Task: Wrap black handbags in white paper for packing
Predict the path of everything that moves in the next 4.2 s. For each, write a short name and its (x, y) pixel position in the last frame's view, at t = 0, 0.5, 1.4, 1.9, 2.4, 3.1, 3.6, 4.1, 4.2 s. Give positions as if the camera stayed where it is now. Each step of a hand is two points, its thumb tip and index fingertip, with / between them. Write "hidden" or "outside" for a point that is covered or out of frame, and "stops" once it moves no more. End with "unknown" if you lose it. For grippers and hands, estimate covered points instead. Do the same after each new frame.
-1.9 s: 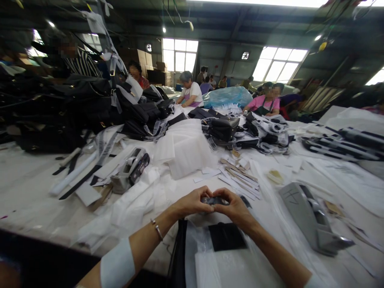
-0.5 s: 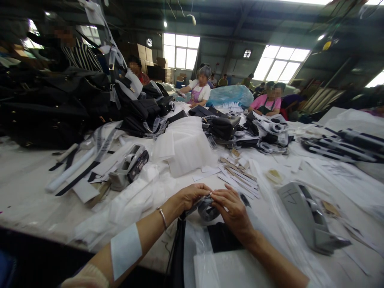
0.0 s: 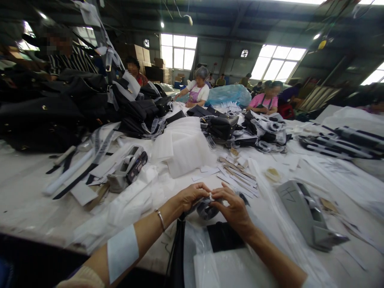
black handbag with white wrapping and coiled strap: (219, 252) (219, 253) (229, 248) (228, 249) (227, 255) (222, 255) (222, 256) (223, 247) (224, 245)
left hand: (211, 196)/(207, 191) (212, 199)/(208, 192) (211, 194)/(205, 188) (209, 192)/(203, 186) (208, 196)/(205, 189) (211, 201)/(208, 192) (207, 195)/(206, 190) (208, 188)/(206, 182) (207, 186)/(205, 179)
right hand: (211, 200)/(212, 199) (213, 200)/(210, 200) (338, 226)/(330, 228) (353, 245)/(346, 246) (310, 225)/(304, 223) (213, 201)/(216, 208) (212, 195)/(217, 192) (216, 194)/(209, 183) (217, 194)/(210, 181)

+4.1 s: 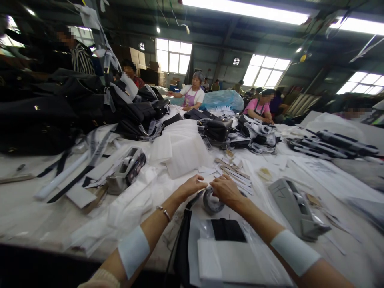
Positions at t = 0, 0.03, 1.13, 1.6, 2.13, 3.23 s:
black handbag with white wrapping and coiled strap: (223, 242) (223, 241) (229, 243) (235, 243) (230, 208) (229, 207)
left hand: (207, 187)/(205, 182) (206, 185)/(204, 179) (206, 187)/(206, 185) (207, 188)/(207, 185) (199, 172)/(199, 170) (197, 175)/(197, 174)

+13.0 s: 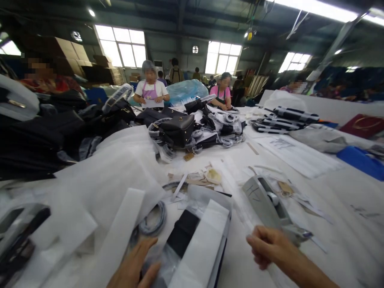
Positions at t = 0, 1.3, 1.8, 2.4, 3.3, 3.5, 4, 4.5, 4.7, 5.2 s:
black handbag with white wrapping and coiled strap: (192, 240) (259, 145) (248, 160) (253, 165) stops
black handbag with gold clasp: (175, 130) (175, 130) (175, 130) (175, 130) (174, 131) (178, 134) (176, 163) (169, 247) outside outside
narrow white foam strip: (122, 232) (122, 232) (122, 232) (134, 235) (120, 218) (118, 218) (114, 223) (98, 270) stops
right hand: (239, 234)/(248, 247) (276, 146)/(272, 145) (257, 163)/(255, 166) (192, 206)/(198, 206) (175, 138)/(175, 128) (181, 131)/(183, 132) unknown

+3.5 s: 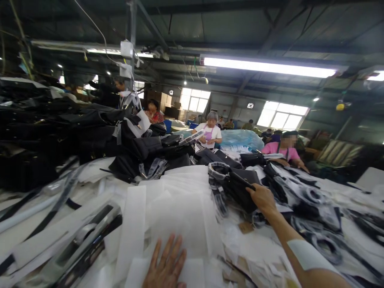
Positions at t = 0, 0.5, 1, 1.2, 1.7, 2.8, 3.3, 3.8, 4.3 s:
black handbag with gold clasp: (243, 190) (247, 236) outside hidden hidden hidden hidden hidden hidden
narrow white foam strip: (165, 272) outside outside stops
left hand: (179, 277)/(187, 252) (178, 274)/(188, 251) (190, 273)/(190, 251) outside unknown

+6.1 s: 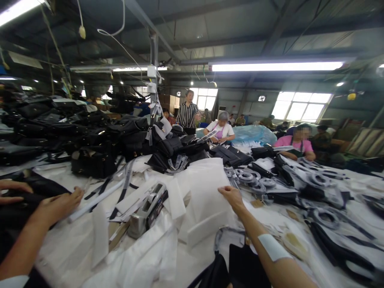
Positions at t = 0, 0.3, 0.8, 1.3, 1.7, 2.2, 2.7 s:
white foam wrapping sheet: (208, 188) (229, 181) (240, 223) outside outside outside outside
left hand: (172, 256)/(184, 257) (152, 248)/(166, 255) unknown
right hand: (218, 187)/(221, 190) (239, 178)/(241, 181) unknown

